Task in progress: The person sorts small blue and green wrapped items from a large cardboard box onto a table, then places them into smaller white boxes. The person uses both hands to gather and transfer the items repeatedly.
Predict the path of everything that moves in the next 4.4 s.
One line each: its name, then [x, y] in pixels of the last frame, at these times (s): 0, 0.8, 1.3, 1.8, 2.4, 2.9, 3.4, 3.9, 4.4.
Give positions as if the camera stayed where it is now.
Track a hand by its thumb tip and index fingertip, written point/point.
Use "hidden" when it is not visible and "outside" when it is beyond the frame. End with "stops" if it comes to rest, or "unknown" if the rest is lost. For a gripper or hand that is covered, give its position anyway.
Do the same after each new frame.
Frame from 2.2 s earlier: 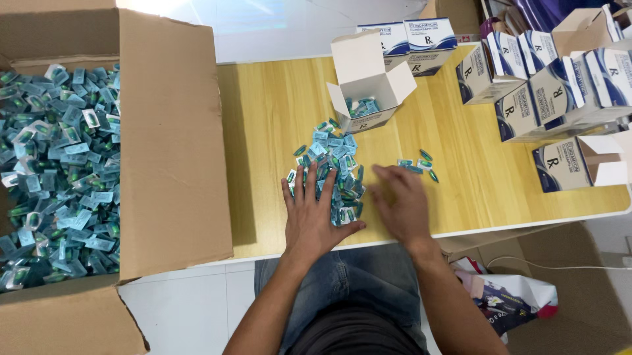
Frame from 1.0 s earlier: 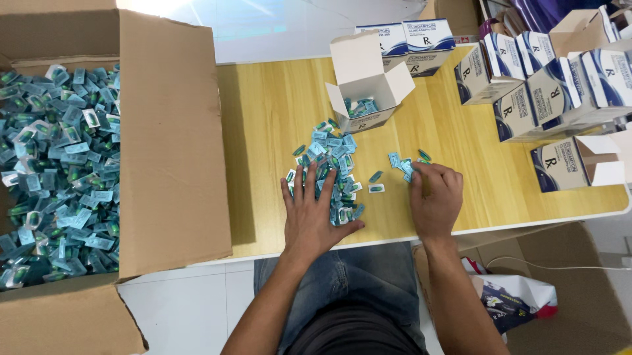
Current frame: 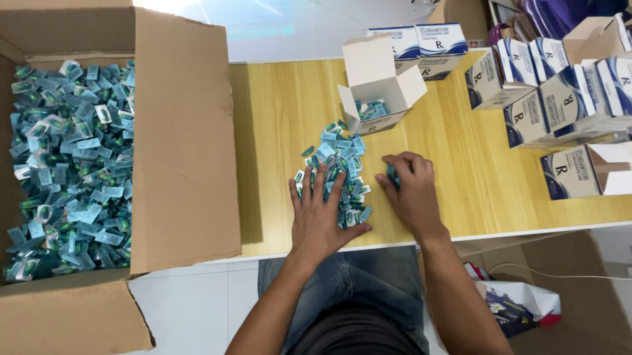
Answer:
handful of blue-green wrapped capsules: [396, 174] [416, 85] hidden hidden hidden hidden hidden hidden hidden
few blue wrapped capsules: hidden [399, 182] [399, 182] [394, 180] [403, 97] hidden hidden hidden hidden
handful of blue-green wrapped capsules: hidden hidden hidden hidden hidden hidden [397, 166] [410, 175] [410, 173]
right hand: [378, 178]/[386, 159] [397, 72]/[410, 67] [413, 170]/[426, 143] [383, 194]/[388, 167] [393, 101]/[397, 85] [351, 189]/[342, 168] [400, 178]/[395, 165] [424, 181]/[428, 169] [438, 177]/[448, 168]

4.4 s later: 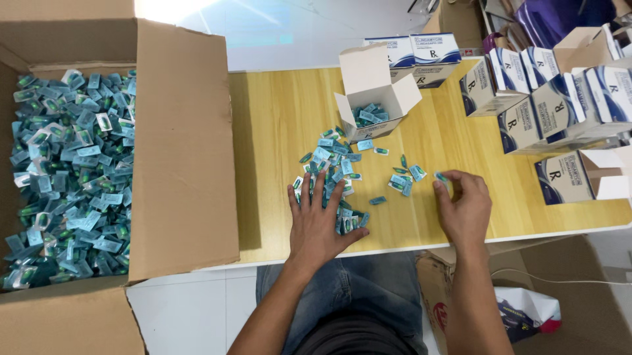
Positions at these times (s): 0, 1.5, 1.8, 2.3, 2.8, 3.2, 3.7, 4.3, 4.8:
handful of blue-green wrapped capsules: [407, 178] [417, 174] [420, 173] [423, 175] [429, 178] stops
right hand: [435, 182]/[444, 173] [399, 190]/[402, 177] [404, 181]/[407, 170] [394, 168]/[395, 160] [371, 158]/[364, 147] [390, 177]/[387, 168] [355, 189]/[352, 175] [365, 178]/[367, 163] [360, 173]/[362, 161]

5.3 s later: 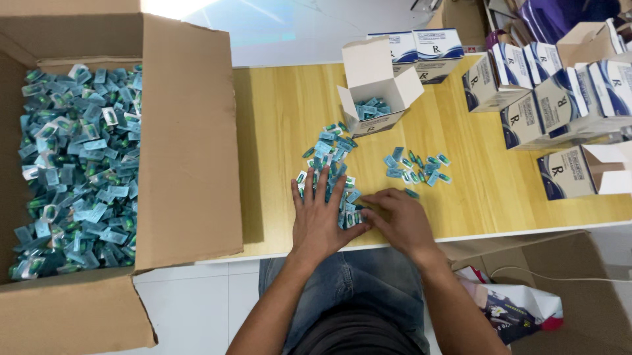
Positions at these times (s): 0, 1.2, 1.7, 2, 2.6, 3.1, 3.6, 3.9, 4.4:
handful of blue-green wrapped capsules: [417, 169] [417, 169] [417, 169] [417, 169] [411, 170] [402, 167] [405, 154] [417, 87] [379, 59]
left hand: [370, 227]/[342, 175] [372, 228]/[353, 181] [365, 217]/[352, 180] stops
right hand: [368, 208]/[368, 196] [365, 202]/[367, 193] [366, 196]/[369, 190] [376, 198]/[379, 188] [397, 181]/[420, 159] [382, 176]/[387, 159] [403, 146]/[409, 140] [406, 74]/[411, 77] [387, 54]/[385, 58]

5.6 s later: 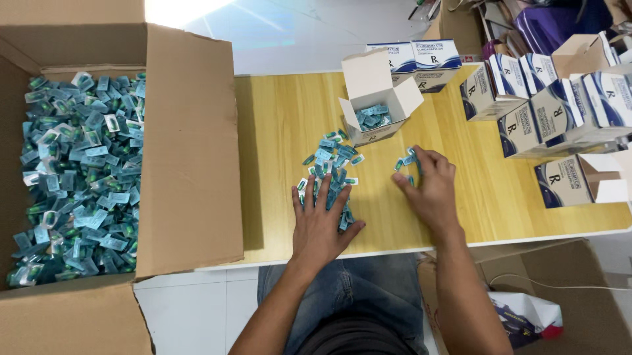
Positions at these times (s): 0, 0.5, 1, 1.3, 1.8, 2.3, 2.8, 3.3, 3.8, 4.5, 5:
small bunch of blue-green wrapped capsules: [408, 165] [380, 171] [374, 179] [380, 178] [387, 179] [392, 178] [398, 181] [404, 173] [393, 73] hidden hidden
right hand: [399, 175]/[419, 148] [368, 180]/[373, 158] [362, 176]/[369, 171] [366, 174]/[376, 169] [376, 173]/[384, 168] [383, 172]/[389, 164] [388, 171]/[394, 174] [397, 170]/[396, 164] [387, 78]/[386, 64] [380, 184]/[386, 159] [349, 192]/[356, 159]

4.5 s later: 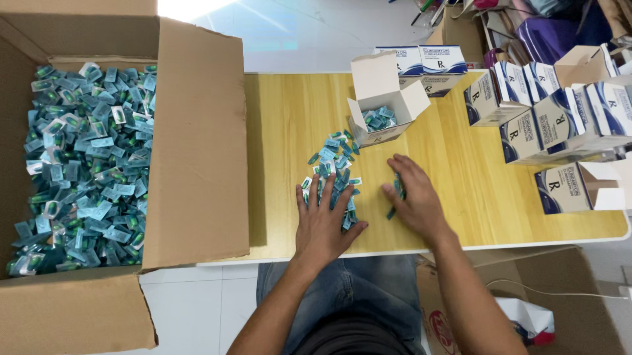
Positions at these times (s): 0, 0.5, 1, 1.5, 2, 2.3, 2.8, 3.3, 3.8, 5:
pile of blue-green wrapped capsules: [333, 176] [333, 176] [330, 184] [336, 195] [338, 193] [335, 197] [343, 196] stops
left hand: [366, 225]/[350, 186] [366, 228]/[350, 179] [366, 224]/[308, 171] [365, 226]/[314, 169] [360, 227]/[319, 170] [365, 225]/[314, 172] [364, 225]/[321, 173] [363, 224]/[326, 173] stops
right hand: [384, 186]/[390, 161] [353, 192]/[361, 161] [312, 162]/[316, 137] [325, 186]/[321, 165] [345, 197]/[360, 162] [320, 179]/[317, 158] [345, 173]/[341, 163] [383, 137]/[386, 129] [364, 183]/[368, 164] [375, 187]/[369, 172]

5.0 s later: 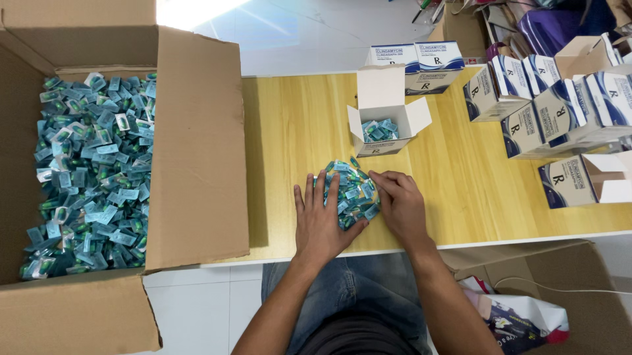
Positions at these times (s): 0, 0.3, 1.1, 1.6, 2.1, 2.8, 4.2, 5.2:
several blue-green wrapped capsules: hidden [388, 185] [415, 177] [422, 173] [422, 173] [422, 173] [416, 177] [409, 178]
right hand: [377, 186]/[371, 171] [387, 182]/[385, 176] [416, 172]/[417, 166] [375, 194]/[370, 182] [381, 195]/[375, 186] [374, 209]/[359, 192] [394, 194]/[392, 185] [386, 189]/[385, 179]

